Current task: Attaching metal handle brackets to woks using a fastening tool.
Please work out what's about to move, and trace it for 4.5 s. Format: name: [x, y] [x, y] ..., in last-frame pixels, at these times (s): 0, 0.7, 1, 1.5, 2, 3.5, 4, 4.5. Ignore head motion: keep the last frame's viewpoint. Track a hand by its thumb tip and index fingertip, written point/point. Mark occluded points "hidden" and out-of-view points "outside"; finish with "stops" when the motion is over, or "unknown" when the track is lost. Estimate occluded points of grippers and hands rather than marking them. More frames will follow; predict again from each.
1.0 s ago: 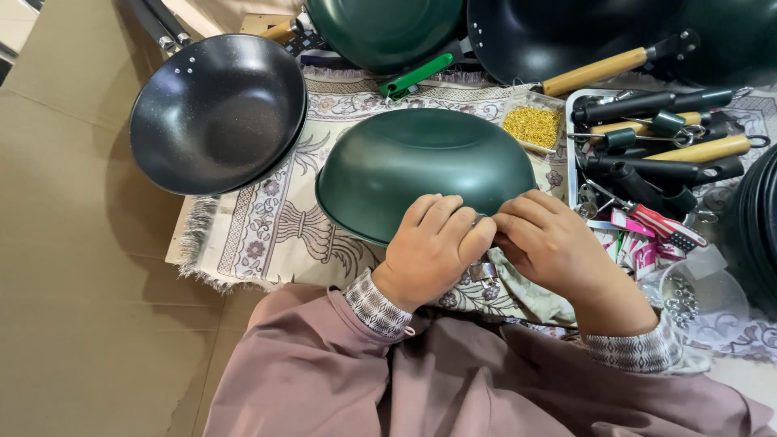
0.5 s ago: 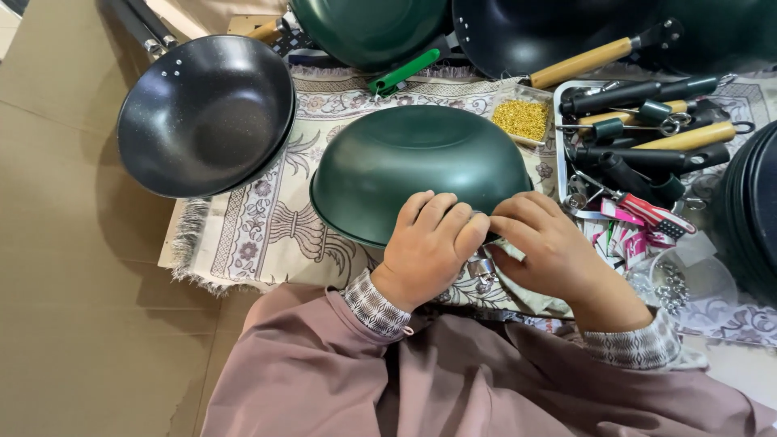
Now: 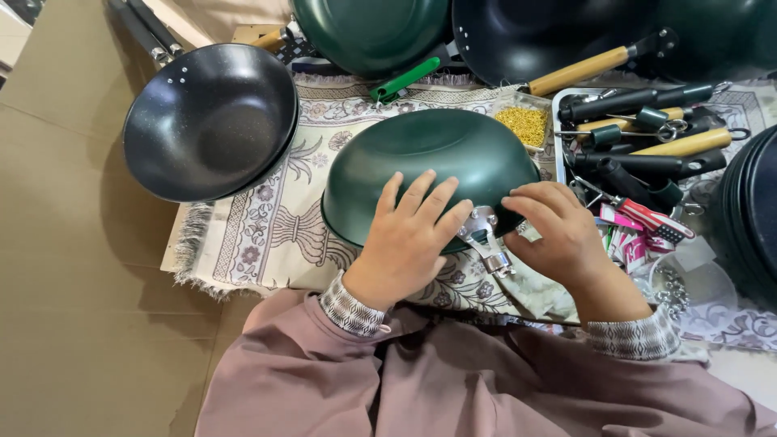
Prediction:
dark green wok without a handle: [430, 177] [434, 186] [436, 186] [440, 188] [441, 187] [450, 185] stops
silver metal handle bracket: [487, 240] [506, 256] [510, 258] [519, 261] [522, 265] [523, 263] [515, 267] hidden
left hand: [434, 253]/[466, 206] [464, 256]/[492, 219] [468, 248]/[497, 221] [476, 248]/[505, 226] [486, 246]/[511, 231] [493, 236]/[539, 219] [493, 236]/[538, 222] [498, 235]/[533, 216]
right hand: [508, 219]/[505, 201] [513, 235]/[514, 234] [515, 238]/[516, 233] [523, 242]/[526, 236] [529, 241]/[530, 240] [525, 240]/[529, 232] [515, 237]/[525, 244] [506, 250]/[516, 251]

